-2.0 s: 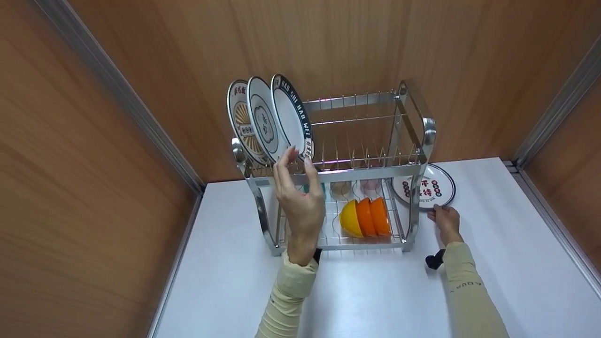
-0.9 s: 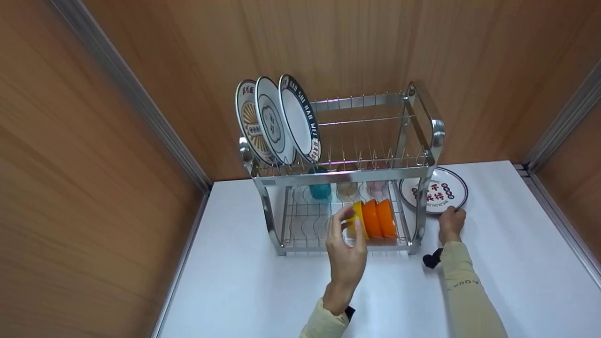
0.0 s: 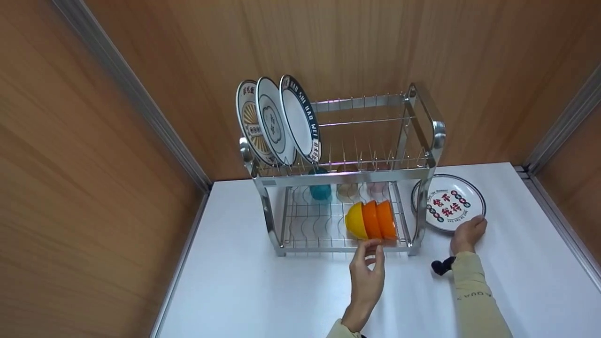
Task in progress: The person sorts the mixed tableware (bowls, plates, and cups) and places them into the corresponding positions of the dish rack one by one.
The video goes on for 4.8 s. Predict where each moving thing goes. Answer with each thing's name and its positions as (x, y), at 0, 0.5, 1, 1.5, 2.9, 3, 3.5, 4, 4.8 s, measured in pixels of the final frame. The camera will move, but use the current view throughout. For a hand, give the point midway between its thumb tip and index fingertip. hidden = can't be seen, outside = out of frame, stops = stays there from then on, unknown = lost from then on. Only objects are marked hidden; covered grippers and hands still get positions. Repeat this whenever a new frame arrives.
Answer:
white plate with red Chinese characters: (449, 203) (467, 213) (474, 226) (471, 239) (442, 264) (440, 264) (430, 268) (414, 270) (381, 261)
left hand: (378, 244) (389, 254) (399, 258) (404, 253) (420, 255) (418, 256) (408, 262) (395, 269) (364, 266)
right hand: (479, 214) (495, 225) (500, 235) (493, 240) (466, 244) (465, 244) (456, 244) (437, 245) (428, 232)

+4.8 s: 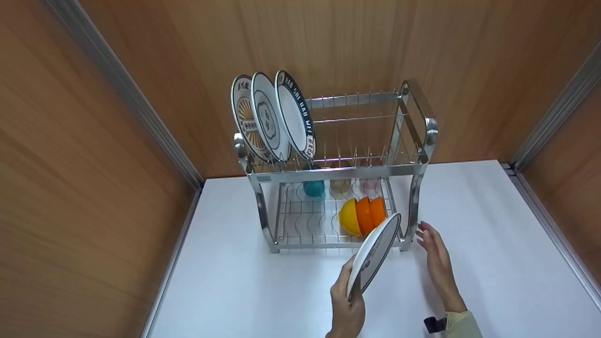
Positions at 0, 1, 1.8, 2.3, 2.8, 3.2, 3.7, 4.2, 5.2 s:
white plate with red Chinese characters: (375, 255) (337, 239) (290, 218) (263, 204) (258, 185) (262, 165) (264, 139) (268, 121) hidden
left hand: (358, 261) (318, 251) (270, 235) (248, 225) (247, 208) (250, 186) (254, 154) (260, 139) unknown
right hand: (420, 227) (402, 217) stops

